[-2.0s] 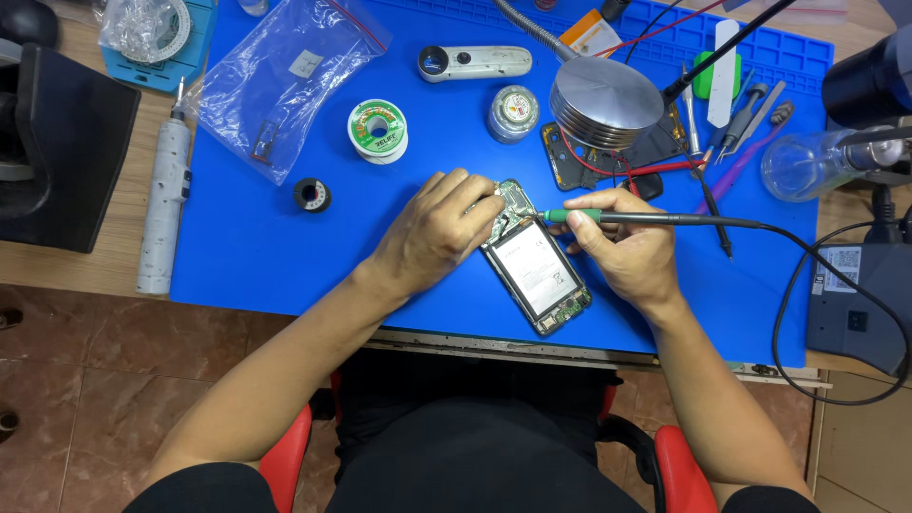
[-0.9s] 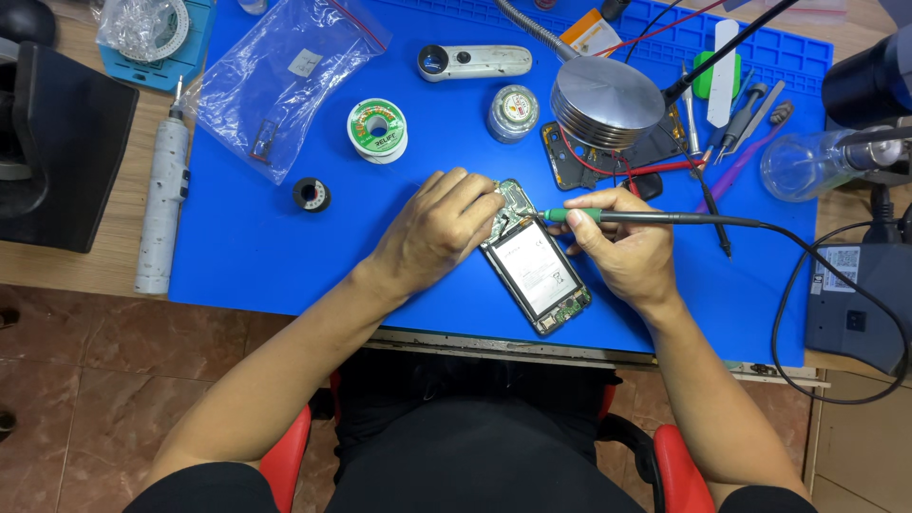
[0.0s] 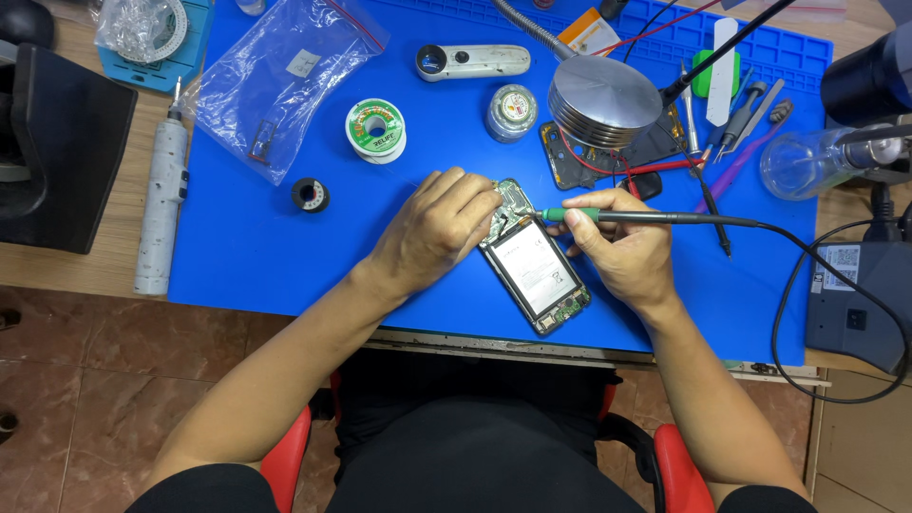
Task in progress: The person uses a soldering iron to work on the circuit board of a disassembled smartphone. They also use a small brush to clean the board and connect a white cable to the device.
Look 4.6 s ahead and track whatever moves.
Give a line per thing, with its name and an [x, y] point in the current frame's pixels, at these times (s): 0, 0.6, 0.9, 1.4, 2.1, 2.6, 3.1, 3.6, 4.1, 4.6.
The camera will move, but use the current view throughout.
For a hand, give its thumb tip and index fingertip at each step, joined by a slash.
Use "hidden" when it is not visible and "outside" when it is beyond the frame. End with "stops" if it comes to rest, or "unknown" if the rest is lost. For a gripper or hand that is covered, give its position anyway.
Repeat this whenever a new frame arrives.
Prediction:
green-handled soldering iron: [610, 217] [614, 220] [661, 252] [817, 380] outside outside outside [630, 278] [617, 272] [624, 272]
left hand: [488, 201]/[495, 204] [487, 201]/[496, 204] [492, 201]/[497, 204] [495, 202]/[503, 199] [475, 185]/[483, 186] [473, 185]/[481, 189] [484, 201]/[491, 203] [475, 198]/[485, 193] [457, 178]/[463, 183] [506, 219]/[504, 194]
right hand: [568, 213]/[565, 202] [573, 213]/[570, 202] [635, 237]/[633, 225] [770, 344]/[773, 325] outside outside outside [589, 256]/[597, 243] [592, 255]/[597, 246] [597, 256]/[606, 247]

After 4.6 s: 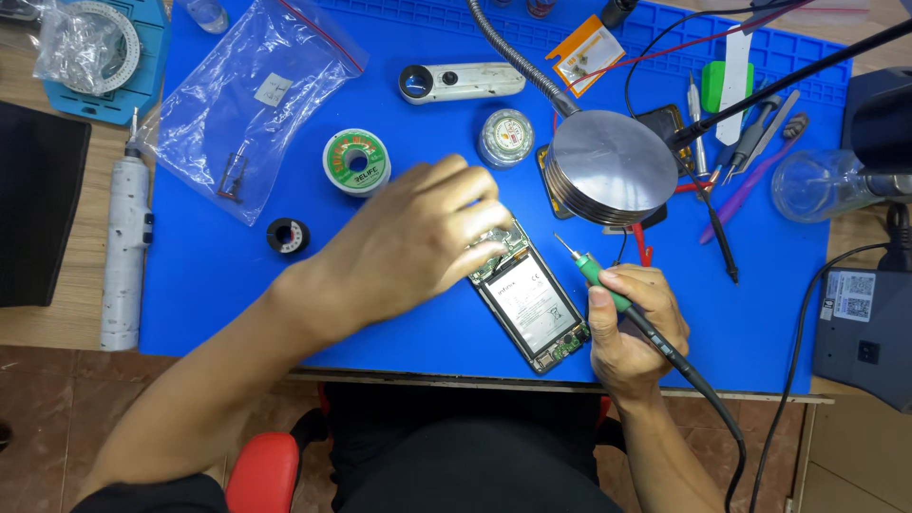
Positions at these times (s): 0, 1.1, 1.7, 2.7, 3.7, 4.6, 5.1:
green-handled soldering iron: [624, 306] [601, 301] [561, 273] [614, 304] [612, 281] [602, 278] [601, 278]
left hand: [497, 254]/[495, 230] [501, 233]/[491, 231] [500, 236]/[493, 233] [500, 237]/[490, 235] [504, 236]/[498, 235] stops
right hand: [596, 288]/[606, 278] [558, 276]/[563, 270] [516, 255]/[530, 251] [594, 290]/[592, 246] [574, 279]/[579, 257] [570, 277]/[571, 260] [567, 277]/[570, 260]

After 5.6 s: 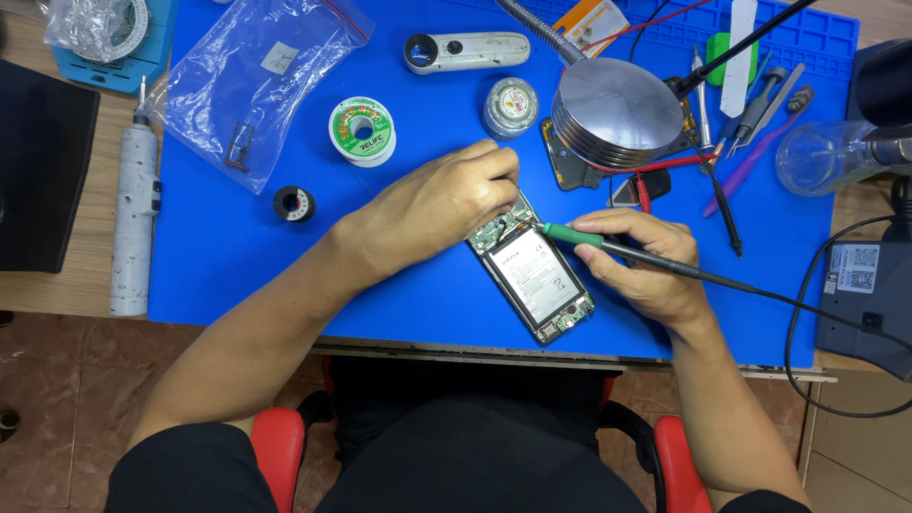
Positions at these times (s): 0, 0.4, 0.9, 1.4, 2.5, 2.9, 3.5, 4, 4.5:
green-handled soldering iron: [608, 245] [609, 245] [608, 245] [610, 245] [609, 244] [619, 243] [631, 244] [631, 244] [658, 259]
left hand: [514, 206]/[507, 211] [515, 208]/[508, 212] [515, 209]/[508, 211] [512, 207]/[506, 211] [513, 206]/[506, 210] [512, 206]/[505, 210] [512, 208]/[506, 212] [511, 206]/[504, 210] [494, 135]/[521, 134]
right hand: [575, 245]/[579, 228] [577, 243]/[579, 226] [577, 243]/[579, 226] [577, 243]/[579, 226] [577, 243]/[579, 228] [589, 243]/[593, 225] [599, 243]/[605, 224] [600, 242]/[606, 224] [629, 245]/[637, 231]

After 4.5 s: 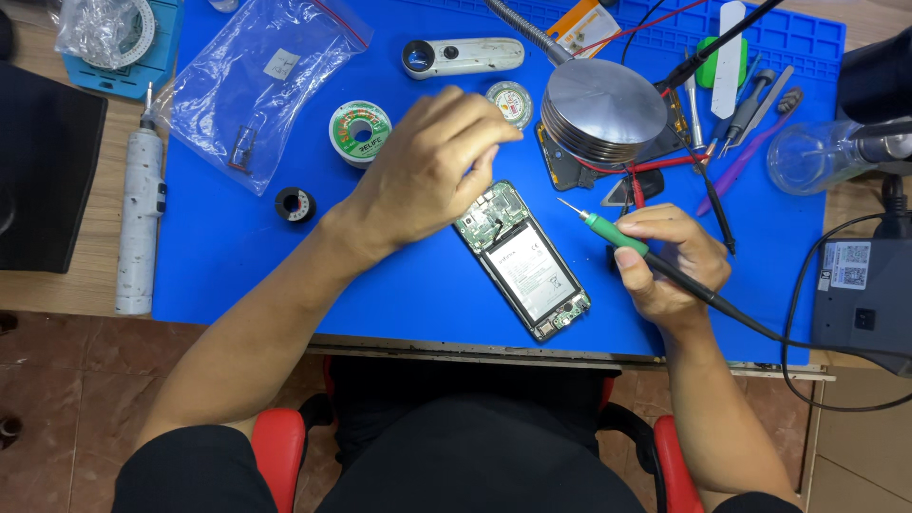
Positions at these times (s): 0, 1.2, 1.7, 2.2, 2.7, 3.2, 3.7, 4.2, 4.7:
green-handled soldering iron: [648, 258] outside outside outside hidden hidden hidden hidden hidden
disassembled smartphone: [520, 261] [520, 261] [520, 261] [520, 261] [520, 262] [511, 251] [510, 244] [512, 258] [520, 275]
thin solder wire: hidden [438, 179] [422, 206] stops
left hand: [487, 139]/[513, 138] [470, 238]/[479, 221] [476, 244]/[485, 229] [481, 249]/[490, 234] [471, 252]/[477, 227] [478, 279]/[461, 256] [506, 266]/[511, 223] [510, 277]/[521, 234] [517, 291]/[531, 253]
right hand: [620, 244]/[628, 230] outside outside outside [544, 269]/[562, 228] [499, 294]/[549, 226] [516, 279]/[554, 213] [545, 246]/[568, 212] [562, 258]/[570, 254]

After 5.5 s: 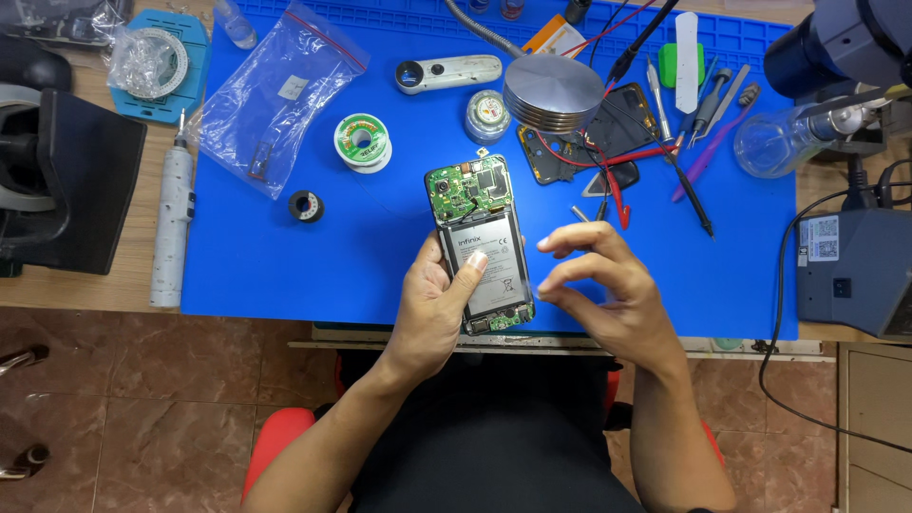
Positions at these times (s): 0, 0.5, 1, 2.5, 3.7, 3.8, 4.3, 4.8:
disassembled smartphone: [480, 245] [481, 252] [487, 259] [487, 260] [476, 257] [474, 255] [475, 252] [494, 216]
small clear plastic film: hidden [646, 242] [660, 240] hidden hidden hidden [678, 229] [678, 229]
left hand: [486, 248]/[485, 219] [484, 260]/[492, 225] [489, 270]/[497, 232] [487, 267]/[497, 232] [479, 261]/[492, 227] [478, 266]/[489, 228] [475, 259]/[488, 222] [501, 231]/[500, 193]
right hand: [539, 289]/[542, 286] [650, 240]/[653, 238] [664, 239]/[674, 249] [699, 194]/[697, 176] [707, 228]/[703, 263] [717, 238]/[706, 253] [716, 202]/[728, 236] [602, 223]/[598, 224]

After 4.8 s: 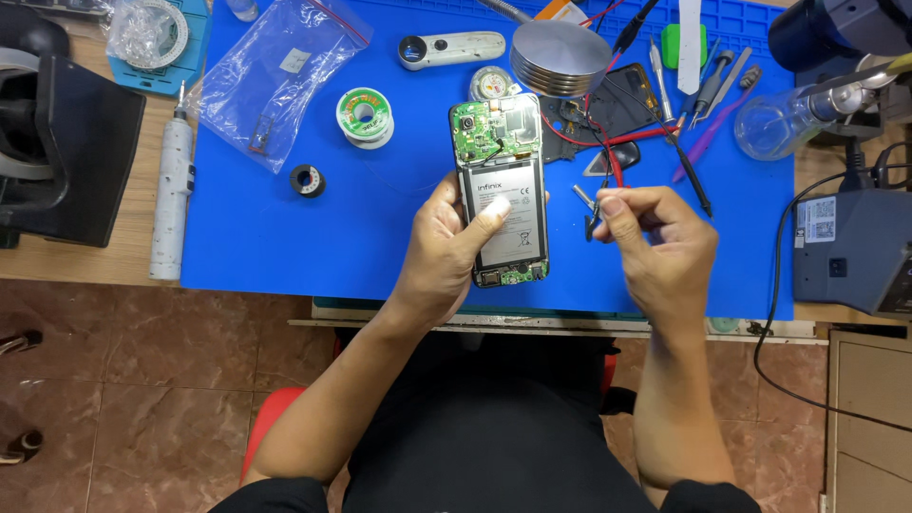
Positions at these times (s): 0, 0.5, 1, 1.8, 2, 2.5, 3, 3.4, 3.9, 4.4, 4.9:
disassembled smartphone: [500, 191] [510, 206] [519, 213] [521, 220] [520, 223] [507, 225] [505, 219] [506, 224] [509, 224] [504, 217] [499, 221]
left hand: [508, 203]/[506, 167] [518, 222]/[515, 190] [530, 228]/[532, 205] [529, 234]/[531, 201] [529, 238]/[530, 203] [526, 231]/[514, 192] [524, 216]/[534, 185] [516, 227]/[528, 198] [528, 232]/[540, 201] [529, 219]/[529, 189] [501, 186]/[513, 169]
right hand: [607, 198]/[603, 199] [543, 196]/[548, 157] [555, 182]/[554, 177] [552, 182]/[557, 186] [553, 188]/[558, 193] [544, 189]/[559, 159] [529, 201]/[524, 181] [531, 196]/[526, 182] [537, 200]/[543, 210] [546, 198]/[536, 180] [525, 195]/[519, 180]

